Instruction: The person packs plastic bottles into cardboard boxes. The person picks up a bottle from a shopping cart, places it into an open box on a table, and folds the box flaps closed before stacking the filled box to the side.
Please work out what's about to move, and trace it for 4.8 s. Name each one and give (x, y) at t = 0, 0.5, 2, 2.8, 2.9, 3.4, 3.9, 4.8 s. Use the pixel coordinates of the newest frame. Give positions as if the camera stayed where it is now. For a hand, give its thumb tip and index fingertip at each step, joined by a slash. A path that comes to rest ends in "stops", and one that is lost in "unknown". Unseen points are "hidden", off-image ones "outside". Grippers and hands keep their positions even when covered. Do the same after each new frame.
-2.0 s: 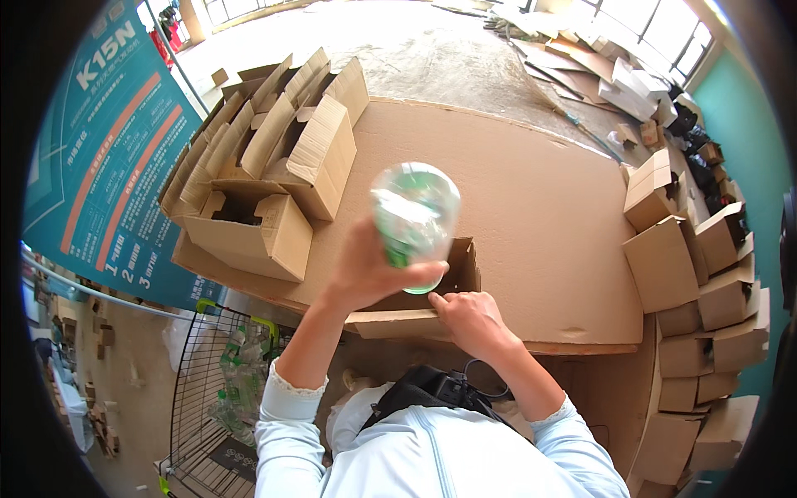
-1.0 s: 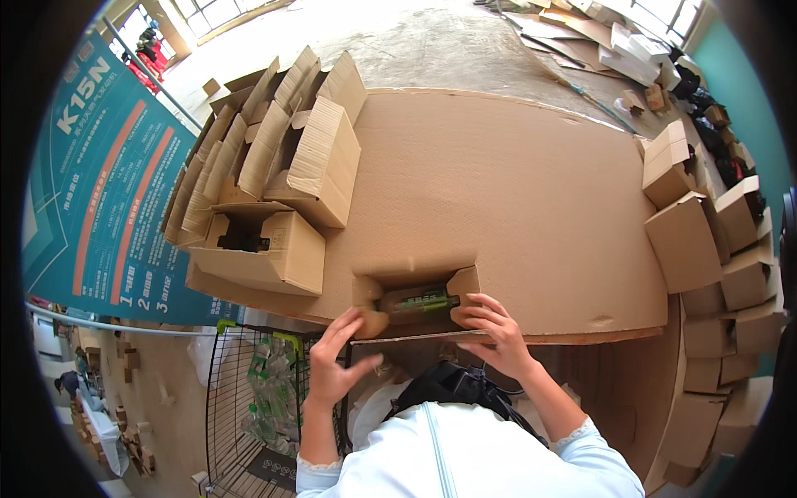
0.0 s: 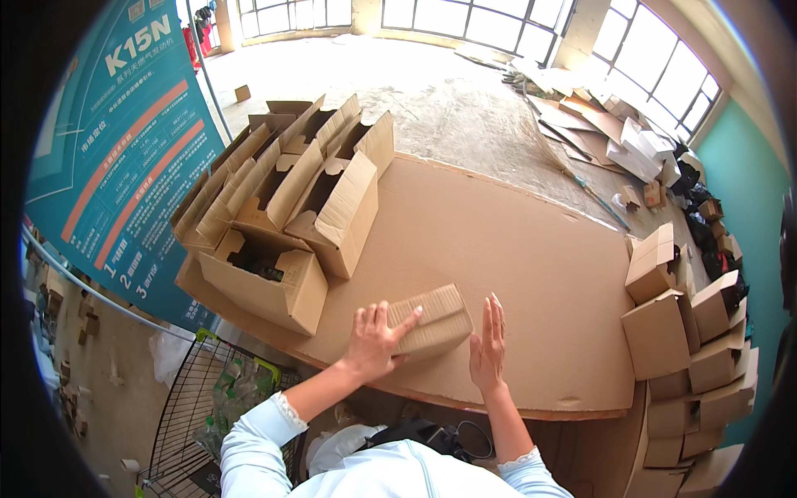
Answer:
small cardboard box: (427, 322) (413, 160) (398, 160) stops
cardboard box: (660, 335) (660, 335) (572, 295) (436, 317) (442, 317) (432, 327) (415, 337) (427, 337)
clear plastic bottle with green cap: hidden hidden hidden (252, 474) (257, 471) (281, 477) (158, 398) hidden
left hand: (401, 356)/(421, 311) (408, 182)/(397, 148) (406, 385)/(412, 372) (241, 463)/(236, 463) (264, 474)/(258, 475) (295, 494)/(281, 468) (154, 409)/(134, 391) (423, 329)/(420, 325)
right hand: (470, 332)/(484, 302) (463, 364)/(476, 339) (566, 334)/(560, 332) (498, 335)/(504, 323) (503, 343)/(509, 335) (495, 366)/(502, 348) (458, 383)/(438, 349) (447, 375)/(450, 372)

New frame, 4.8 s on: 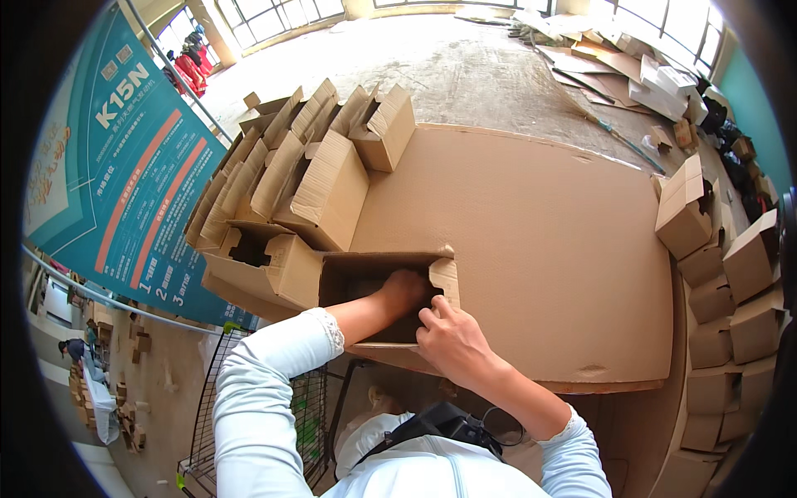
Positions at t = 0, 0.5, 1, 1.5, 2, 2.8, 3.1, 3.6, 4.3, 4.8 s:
cardboard box: (389, 303) (406, 287) (450, 274) (437, 281) (398, 287) (383, 295) (373, 302) (384, 298) (400, 298) (411, 253)
clear plastic bottle with green cap: hidden hidden (260, 435) (260, 428) (186, 377) (381, 320) (382, 319) hidden hidden hidden
left hand: (421, 297)/(421, 292) (311, 318)/(329, 269) (271, 441)/(258, 439) (277, 432)/(258, 434) (176, 381)/(171, 378) (395, 325)/(401, 313) (391, 329)/(401, 313) (345, 318)/(333, 289) (359, 335)/(387, 271) (389, 292)/(392, 235)
right hand: (428, 344)/(433, 340) (441, 332)/(449, 319) (494, 304)/(487, 284) (478, 330)/(475, 309) (440, 328)/(443, 302) (411, 341)/(420, 329) (408, 338)/(415, 302) (432, 311)/(450, 273) (443, 298)/(439, 276) (463, 213)/(467, 184)

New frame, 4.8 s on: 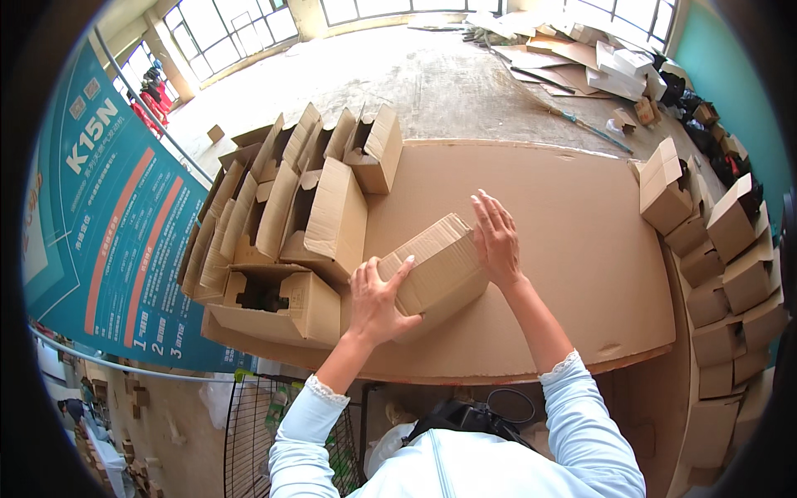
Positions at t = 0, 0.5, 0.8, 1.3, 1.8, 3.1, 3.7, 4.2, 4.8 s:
cardboard box: (432, 274) (454, 163) (447, 148) (446, 139) stops
cardboard box: (666, 187) (666, 187) (666, 187) (666, 187) (674, 191) (443, 294) (469, 279) (464, 283) (438, 308)
clear plastic bottle with green cap: hidden hidden hidden hidden hidden hidden (312, 438) (320, 441) (237, 448)
left hand: (415, 315)/(413, 259) (434, 176)/(434, 134) (423, 157)/(425, 117) (461, 245)/(479, 203) (373, 339)/(366, 311) (297, 456)/(282, 444) (318, 445)/(304, 442) (328, 448)/(315, 450) (225, 462)/(228, 427)
right hand: (476, 227)/(477, 199) (521, 320)/(530, 296) (516, 324)/(526, 300) (567, 269)/(587, 250) (657, 187)/(667, 179) (516, 294)/(509, 225) (551, 290)/(546, 263) (539, 302)/(536, 276) (487, 344)/(473, 328)

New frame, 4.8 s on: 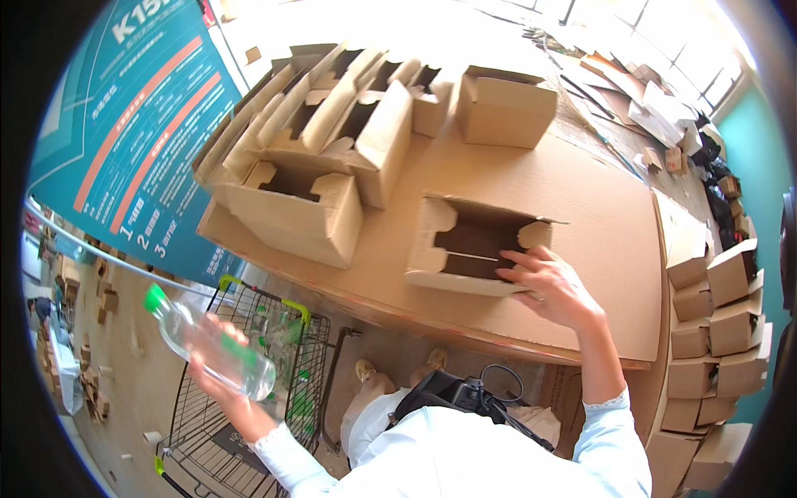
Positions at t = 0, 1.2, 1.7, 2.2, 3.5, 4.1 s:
cardboard box: (479, 245) (484, 246) (497, 242) (489, 240) (488, 235) (484, 234)
clear plastic bottle with green cap: (212, 344) (464, 273) hidden hidden (491, 238) hidden
clear plastic bottle with green cap: hidden hidden hidden (243, 355) (214, 299) (495, 242)
left hand: (194, 355)/(210, 315) (449, 284)/(447, 279) (482, 215)/(491, 185) (262, 355)/(256, 344) (206, 326)/(222, 290) (474, 264)/(484, 234)
right hand: (518, 293)/(510, 272) (523, 293)/(534, 292) (540, 274)/(548, 270) (569, 267)/(569, 257) (542, 276)/(546, 256) (529, 281)/(543, 278)

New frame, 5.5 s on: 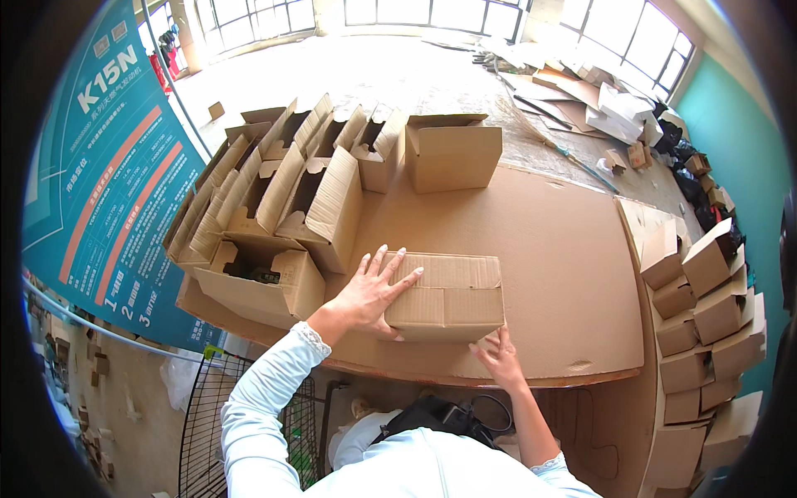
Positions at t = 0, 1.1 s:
cardboard box: (445, 296) (423, 197)
left hand: (396, 334)/(421, 266) (388, 216)/(409, 173)
right hand: (470, 342)/(497, 312) (444, 236)/(466, 220)

